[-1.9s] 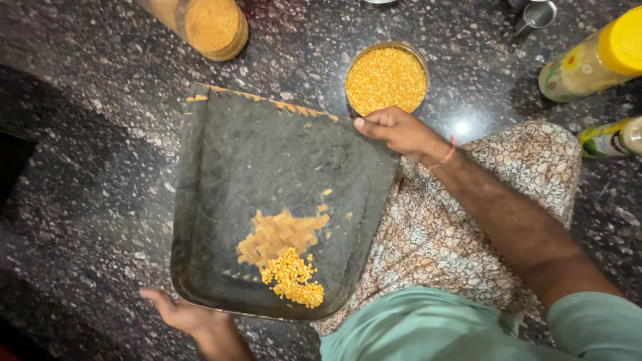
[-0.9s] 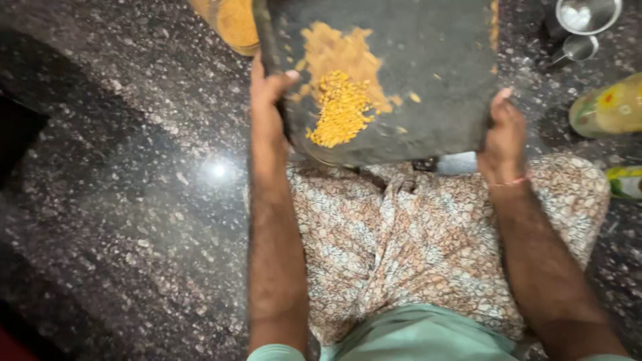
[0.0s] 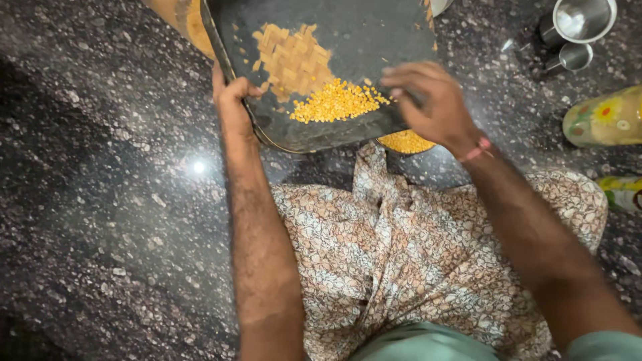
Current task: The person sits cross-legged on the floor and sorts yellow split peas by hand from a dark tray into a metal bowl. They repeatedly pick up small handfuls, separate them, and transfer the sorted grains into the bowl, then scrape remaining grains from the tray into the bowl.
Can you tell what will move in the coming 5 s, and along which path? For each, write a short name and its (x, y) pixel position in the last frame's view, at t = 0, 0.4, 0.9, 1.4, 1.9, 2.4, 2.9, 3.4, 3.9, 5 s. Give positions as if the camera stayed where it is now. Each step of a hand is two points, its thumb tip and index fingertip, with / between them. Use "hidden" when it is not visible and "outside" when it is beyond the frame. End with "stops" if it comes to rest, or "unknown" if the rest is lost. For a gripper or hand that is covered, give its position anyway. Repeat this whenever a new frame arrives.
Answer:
dark woven winnowing tray: (326, 55) (334, 58) (331, 60) (327, 62) (317, 63) (309, 64) (304, 61) (301, 61) (298, 60) (290, 60)
small pile of yellow split peas: (336, 102) (321, 108) (325, 105) (331, 101) (325, 103) (314, 105) (310, 104) (307, 105) (304, 105) (297, 104)
left hand: (251, 87)/(233, 44) (248, 83)/(239, 41) (243, 81)/(233, 33) (240, 79)/(231, 33) (229, 81)/(219, 33) (225, 82)/(208, 32) (225, 83)/(209, 32) (224, 85)/(209, 35) (222, 85)/(207, 36) (216, 87)/(194, 39)
right hand: (398, 90)/(386, 80) (356, 114)/(351, 107) (384, 99)/(369, 95) (397, 85)/(388, 82) (407, 88)/(399, 88) (398, 97)/(388, 98) (389, 110)/(370, 105) (407, 95)/(387, 91) (419, 91)/(396, 88) (415, 98)/(398, 96)

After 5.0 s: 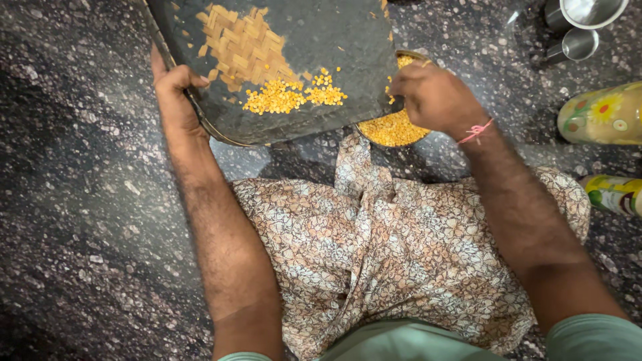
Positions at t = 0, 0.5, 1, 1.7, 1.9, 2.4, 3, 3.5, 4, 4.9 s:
dark woven winnowing tray: (278, 48) (276, 43) (275, 44) (288, 43) (310, 44) (319, 43) (318, 46) (310, 47) (309, 50) (301, 46)
small pile of yellow split peas: (286, 96) (283, 92) (282, 92) (297, 93) (310, 98) (306, 97) (305, 99) (301, 98) (296, 99) (291, 96)
left hand: (195, 77)/(171, 22) (191, 74)/(163, 21) (192, 74)/(164, 23) (207, 75)/(182, 24) (225, 72)/(202, 18) (228, 71)/(210, 16) (225, 71)/(203, 16) (219, 73)/(197, 16) (220, 73)/(195, 17) (212, 74)/(188, 17)
right hand: (412, 93)/(393, 90) (412, 92)/(393, 87) (414, 93)/(400, 88) (396, 95)/(382, 78) (364, 110)/(352, 77) (351, 126)/(335, 98) (398, 100)/(377, 89) (408, 100)/(380, 95) (373, 116)/(348, 103) (400, 98)/(378, 89)

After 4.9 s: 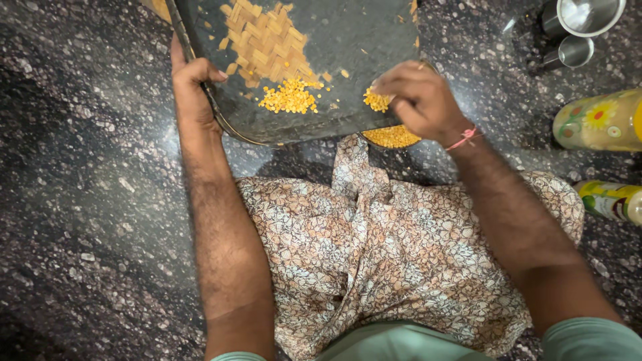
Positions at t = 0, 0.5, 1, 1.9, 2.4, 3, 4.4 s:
dark woven winnowing tray: (301, 48) (298, 48) (291, 47) (287, 45) (285, 45) (281, 43) (273, 39)
small pile of yellow split peas: (290, 97) (288, 97) (284, 96) (281, 94) (279, 93) (277, 91) (272, 90)
left hand: (212, 72)/(190, 15) (211, 73)/(188, 17) (208, 72)/(184, 17) (203, 74)/(178, 21) (202, 74)/(168, 26) (198, 74)/(169, 20) (195, 74)/(165, 19)
right hand: (397, 102)/(376, 93) (377, 112)/(365, 102) (379, 113)/(367, 102) (405, 94)/(387, 87) (412, 87)/(389, 83) (406, 88)/(383, 74) (402, 91)/(383, 83)

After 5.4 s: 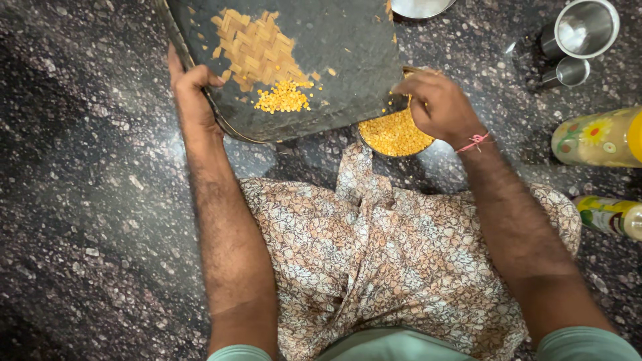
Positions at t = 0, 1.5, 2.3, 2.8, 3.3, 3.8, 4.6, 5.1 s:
dark woven winnowing tray: (287, 48) (291, 47) (290, 42) (356, 48) (355, 48) (362, 47) (369, 44) (367, 43)
small pile of yellow split peas: (284, 97) (285, 93) (282, 90) (320, 103) (336, 103) (344, 108) hidden hidden
left hand: (211, 77)/(183, 24) (211, 74)/(184, 20) (207, 71)/(175, 23) (267, 70)/(240, 16) (264, 67)/(244, 11) (270, 64)/(246, 10) (275, 60)/(250, 9) (275, 62)/(247, 8)
right hand: (417, 100)/(396, 93) (405, 112)/(391, 109) (417, 86)/(402, 77) (324, 122)/(319, 69) (344, 102)/(320, 64) (359, 141)/(342, 92) (318, 109)/(304, 79) (323, 148)/(316, 115)

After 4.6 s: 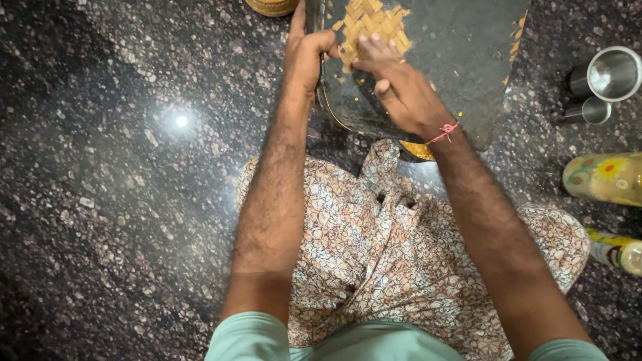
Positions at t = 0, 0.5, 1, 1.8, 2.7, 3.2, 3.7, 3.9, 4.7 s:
dark woven winnowing tray: (419, 46) (420, 44) (424, 45) (407, 46) (396, 51) (396, 48) (394, 50) stops
left hand: (331, 44)/outside (332, 46)/outside (335, 47)/outside (320, 47)/outside (310, 55)/outside (309, 55)/outside stops
right hand: (377, 91)/(357, 66) (368, 132)/(362, 101) (393, 121)/(383, 97) (396, 132)/(388, 95) (390, 132)/(381, 95) (388, 139)/(376, 103) (387, 142)/(382, 92) (413, 131)/(404, 91) (397, 128)/(389, 98)

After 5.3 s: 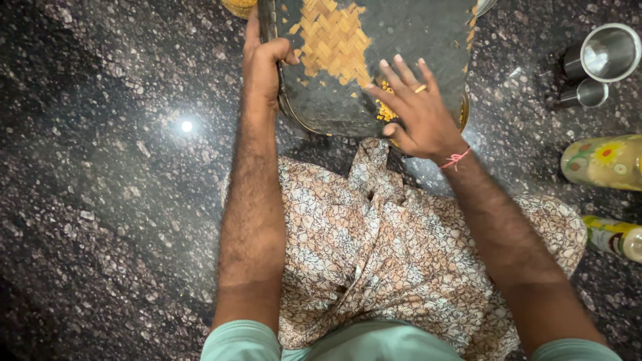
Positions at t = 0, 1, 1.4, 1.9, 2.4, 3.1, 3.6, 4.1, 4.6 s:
dark woven winnowing tray: (373, 44) (381, 48) (374, 48) (369, 48) (365, 48) (360, 48) (358, 48) (358, 53) (354, 57)
small pile of yellow split peas: (387, 103) (391, 105) (387, 110) (392, 102) (394, 100) (397, 103) (399, 105) (398, 105) (407, 101)
left hand: (288, 58)/outside (295, 58)/(271, 0) (287, 52)/outside (283, 54)/outside (278, 54)/outside (274, 54)/outside (273, 56)/outside (272, 53)/outside (268, 52)/outside
right hand: (384, 123)/(375, 88) (382, 113)/(385, 94) (395, 113)/(385, 94) (399, 120)/(387, 108) (412, 110)/(395, 101) (401, 120)/(385, 108) (416, 107)/(398, 99) (400, 112)/(398, 96) (434, 92)/(416, 88)

